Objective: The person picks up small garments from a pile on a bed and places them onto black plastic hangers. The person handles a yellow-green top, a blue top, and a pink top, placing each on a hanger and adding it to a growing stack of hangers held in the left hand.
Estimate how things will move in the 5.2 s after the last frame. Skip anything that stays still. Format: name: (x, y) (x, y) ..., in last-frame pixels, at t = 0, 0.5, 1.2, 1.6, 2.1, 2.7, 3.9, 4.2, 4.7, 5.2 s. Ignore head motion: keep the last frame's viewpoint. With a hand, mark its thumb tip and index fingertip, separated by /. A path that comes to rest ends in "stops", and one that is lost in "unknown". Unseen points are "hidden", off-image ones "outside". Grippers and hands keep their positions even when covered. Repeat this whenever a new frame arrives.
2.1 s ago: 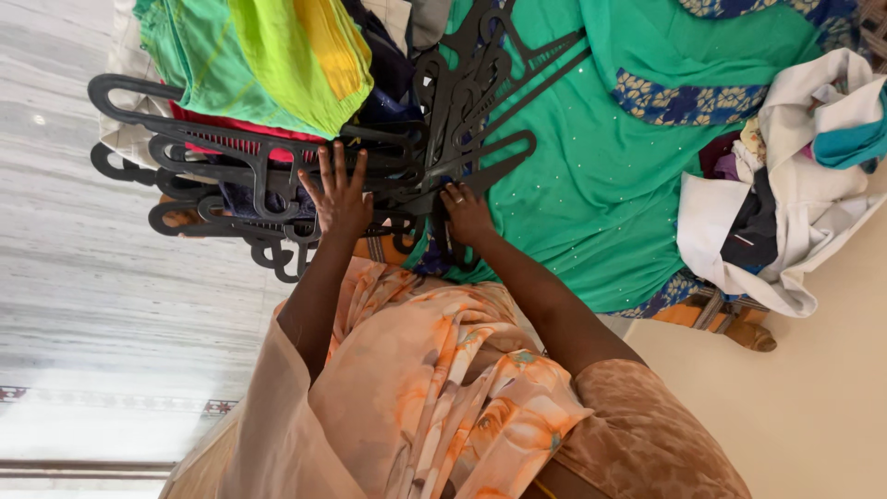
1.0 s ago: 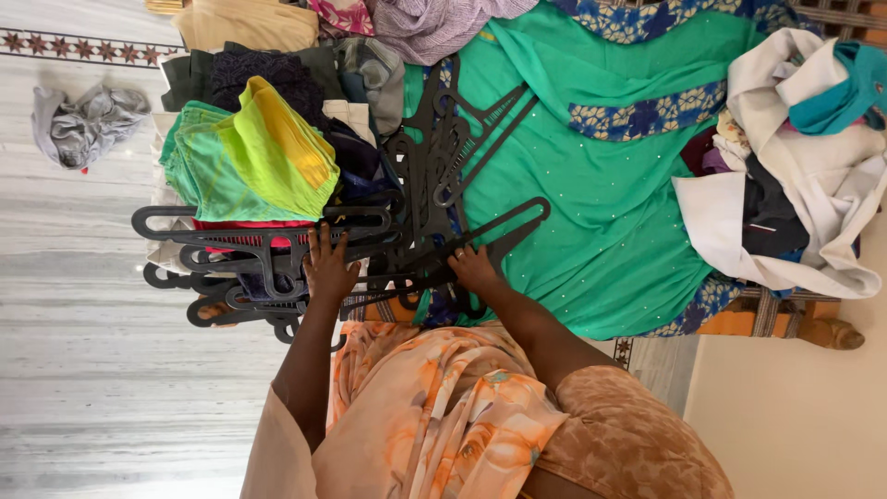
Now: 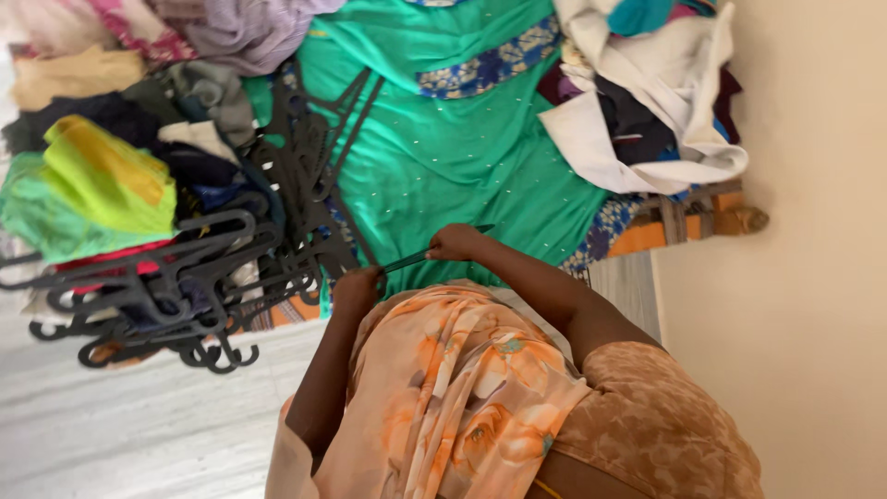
black plastic hanger: (413, 259) (466, 196) (478, 181) (476, 164) stops
teal blue blouse: (640, 14) (640, 14) (640, 14) outside (668, 0) (526, 174) (490, 168) (491, 174) (493, 177) (499, 178)
left hand: (377, 281)/(381, 274) (429, 232)/(427, 235) (464, 200)/(445, 194) (478, 197)/(460, 192) (473, 192)/(453, 186) (537, 166)/(527, 128) (498, 172)/(490, 160) (493, 172)/(490, 164) (468, 156)/(470, 154) (495, 168)/(481, 177)
right hand: (428, 257)/(433, 251) (555, 237)/(560, 232) (626, 169)/(627, 173) (631, 24)/(651, 6) (630, 44)/(640, 47) (551, 144)/(538, 125) (509, 169)/(506, 168) (503, 164)/(509, 166) (526, 146)/(517, 151) (508, 174)/(507, 176)

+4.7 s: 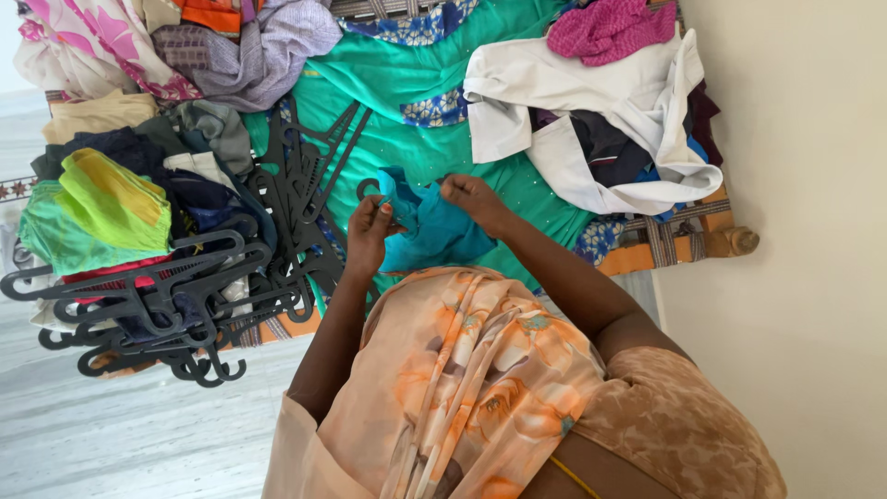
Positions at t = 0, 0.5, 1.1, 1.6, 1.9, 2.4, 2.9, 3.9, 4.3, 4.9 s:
teal blue blouse: (427, 226) (436, 226) (441, 225) (431, 229) (424, 225) (431, 221) (428, 209) (401, 101) (410, 180) (401, 216)
left hand: (389, 207)/(394, 206) (420, 219)/(409, 227) (425, 234)/(414, 243) (415, 225)/(428, 229) (399, 203)/(406, 208) (416, 215)/(411, 224) (384, 185)/(396, 193) (242, 124)/(248, 124) (358, 266)/(355, 256) (378, 272)/(368, 265)
right hand: (443, 197)/(440, 202) (430, 224)/(433, 226) (438, 242)/(431, 231) (441, 228)/(431, 223) (437, 220)/(430, 216) (430, 228)/(433, 229) (437, 235)/(447, 241) (570, 90)/(570, 71) (528, 230)/(514, 211) (504, 234)/(506, 224)

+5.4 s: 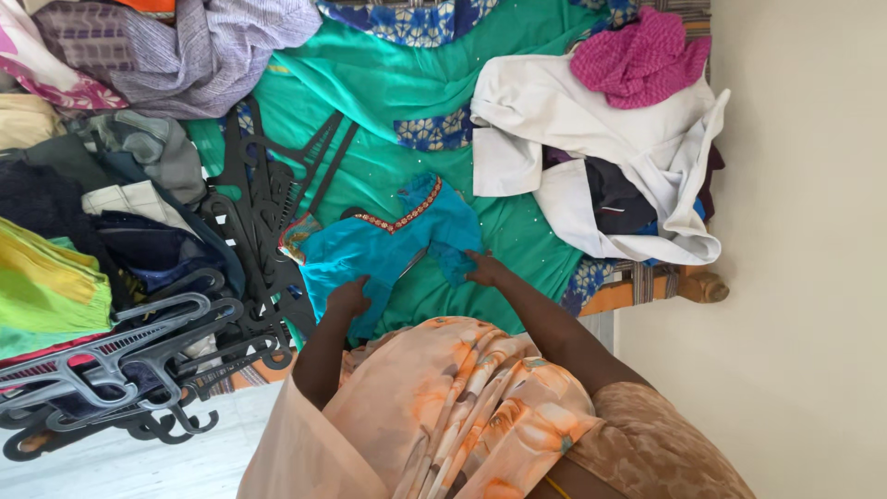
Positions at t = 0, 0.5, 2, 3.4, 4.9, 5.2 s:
teal blue blouse: (385, 247) (388, 241) (407, 233) (409, 222) (436, 91) (452, 198)
left hand: (374, 300)/(370, 272) (378, 260)/(365, 266) (332, 281)/(312, 272) (358, 207)/(358, 209) (388, 186)/(398, 166) (433, 264)/(440, 255)
right hand: (454, 276)/(456, 239) (470, 231)/(480, 230) (494, 236)/(501, 223) (448, 196)/(454, 192) (474, 165)/(465, 153) (486, 246)/(479, 236)

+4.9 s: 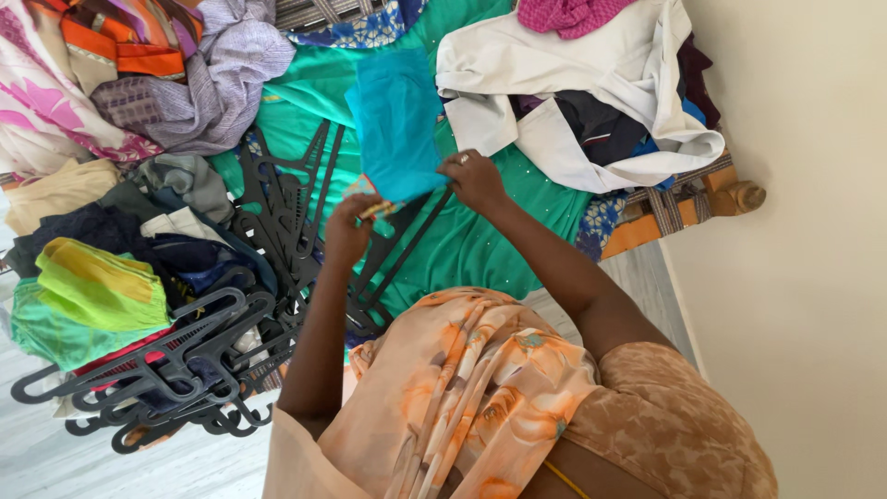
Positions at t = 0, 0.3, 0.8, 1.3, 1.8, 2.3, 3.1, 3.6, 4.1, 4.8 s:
black plastic hanger: (392, 245) (392, 245) (392, 245) (402, 253) (411, 218) (430, 163) (438, 206) (398, 182) (387, 177) (415, 187)
teal blue blouse: (396, 128) (451, 216) (452, 221) (496, 219) (530, 161) (440, 186) (426, 201) (429, 184) (427, 167) (436, 178)
left hand: (374, 219)/(377, 199) (445, 281)/(450, 271) (436, 246)/(438, 235) (386, 287)/(370, 271) (397, 246)/(399, 238) (411, 217)/(421, 211) (421, 232)/(427, 229) (384, 217)/(395, 209) (377, 212)/(388, 207) (409, 219)/(413, 211)
right hand: (453, 183)/(442, 173) (495, 255)/(487, 247) (450, 262)/(452, 254) (514, 221)/(512, 216) (544, 165)/(546, 153) (429, 247)/(435, 200) (424, 249)/(409, 210) (456, 222)/(455, 175) (443, 201)/(439, 176) (433, 218)/(432, 204)

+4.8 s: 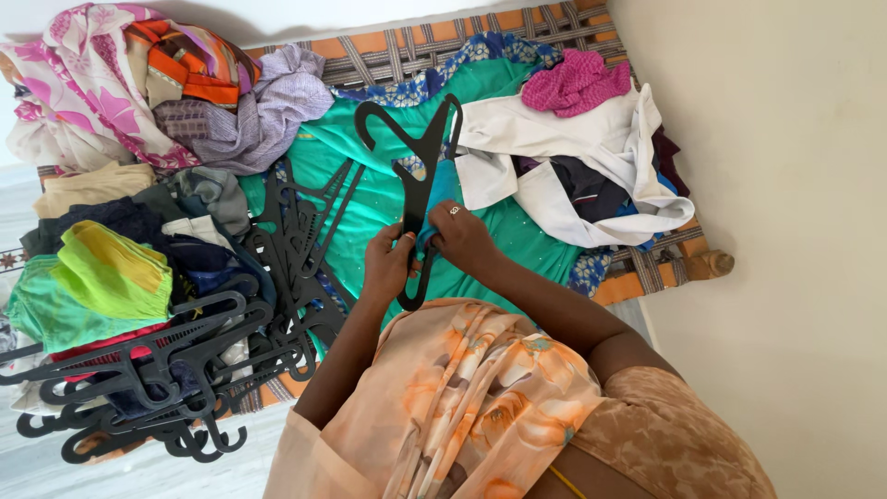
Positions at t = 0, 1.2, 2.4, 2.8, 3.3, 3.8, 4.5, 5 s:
black plastic hanger: (421, 201) (437, 198) (439, 209) (453, 218) (457, 205) (451, 201) stops
teal blue blouse: (441, 198) (460, 221) (463, 222) (484, 229) (492, 242) (472, 224) (488, 231) (477, 246)
left hand: (412, 235)/(416, 230) (394, 241)/(401, 250) (399, 256)/(406, 256) (411, 259)/(419, 254) (420, 252)/(425, 241) (402, 255)/(411, 253) (402, 253)/(410, 240) (404, 257)/(410, 240)
right hand: (433, 237)/(435, 223) (490, 200)/(487, 167) (495, 177)/(500, 185) (510, 190)/(513, 190) (509, 202)/(511, 206) (507, 217)/(506, 200) (509, 193)/(495, 187) (496, 201)/(496, 198)

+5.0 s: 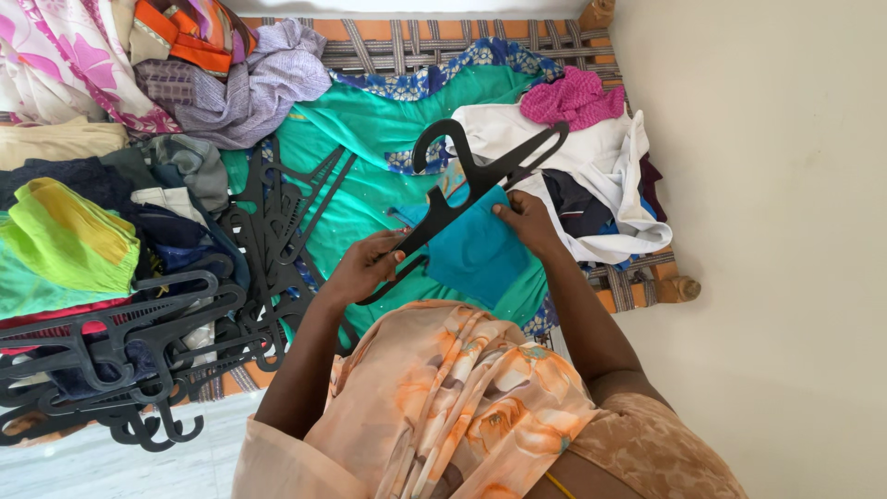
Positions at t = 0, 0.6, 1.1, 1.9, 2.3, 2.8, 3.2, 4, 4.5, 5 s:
black plastic hanger: (455, 208) (418, 270) (356, 239) (346, 260) (333, 282) (360, 282) (391, 267) (382, 281) (383, 276) (368, 282)
teal blue blouse: (474, 249) (426, 291) (351, 259) (329, 284) (340, 296) (368, 307) (386, 309) (424, 281) (425, 279) (408, 281)
left hand: (403, 253)/(409, 237) (379, 295)/(385, 281) (280, 280)/(230, 273) (292, 265)/(272, 265) (332, 308)/(275, 261) (352, 320)/(321, 299) (348, 327)/(339, 311) (391, 298)/(379, 280) (386, 297)/(373, 279) (391, 285)/(363, 278)
right hand: (495, 208)/(495, 205) (462, 265)/(462, 248) (396, 247)/(385, 238) (376, 266)/(364, 257) (381, 279)/(365, 264) (403, 274)/(389, 269) (431, 252)/(418, 250) (429, 265)/(415, 260) (429, 255)/(415, 252) (414, 266)/(400, 260)

